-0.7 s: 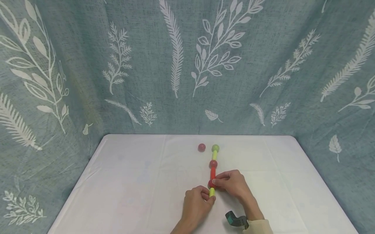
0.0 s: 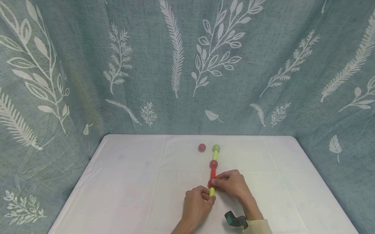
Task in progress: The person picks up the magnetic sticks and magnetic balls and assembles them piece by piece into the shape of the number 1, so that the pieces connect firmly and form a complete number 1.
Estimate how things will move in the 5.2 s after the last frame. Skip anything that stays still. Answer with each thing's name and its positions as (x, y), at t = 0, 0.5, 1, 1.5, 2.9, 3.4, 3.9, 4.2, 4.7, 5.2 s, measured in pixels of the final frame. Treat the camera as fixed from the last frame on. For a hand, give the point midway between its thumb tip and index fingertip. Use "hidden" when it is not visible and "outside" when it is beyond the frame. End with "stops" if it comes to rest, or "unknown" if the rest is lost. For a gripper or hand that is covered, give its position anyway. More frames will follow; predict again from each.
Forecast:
red magnetic ball: (202, 148) (202, 148) (202, 148) (202, 148) (204, 205) (212, 206) (212, 205) (212, 205) (210, 206) (199, 208)
yellow-green magnetic stick: (212, 193) (212, 195) (212, 195) (212, 195) (212, 194) (212, 194) (212, 194) (212, 194) (211, 194) (200, 196)
chain of magnetic sticks and balls: (214, 166) (214, 165) (214, 164) (215, 164) (214, 164) (214, 164) (214, 165) (213, 165) (212, 165) (200, 166)
left hand: (205, 193) (200, 187) (186, 150) (194, 145) (198, 201) (205, 203) (206, 200) (206, 200) (205, 202) (195, 204)
right hand: (206, 179) (206, 178) (206, 178) (206, 177) (205, 190) (205, 190) (205, 189) (212, 170) (206, 156) (195, 157)

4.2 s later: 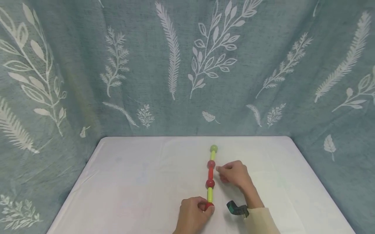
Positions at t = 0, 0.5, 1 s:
red magnetic ball: (210, 207) (209, 207) (198, 210)
yellow-green magnetic stick: (210, 195) (209, 196) (198, 198)
chain of magnetic sticks and balls: (211, 166) (210, 166) (198, 168)
left hand: (204, 201) (203, 203) (193, 205)
right hand: (210, 171) (204, 157) (193, 158)

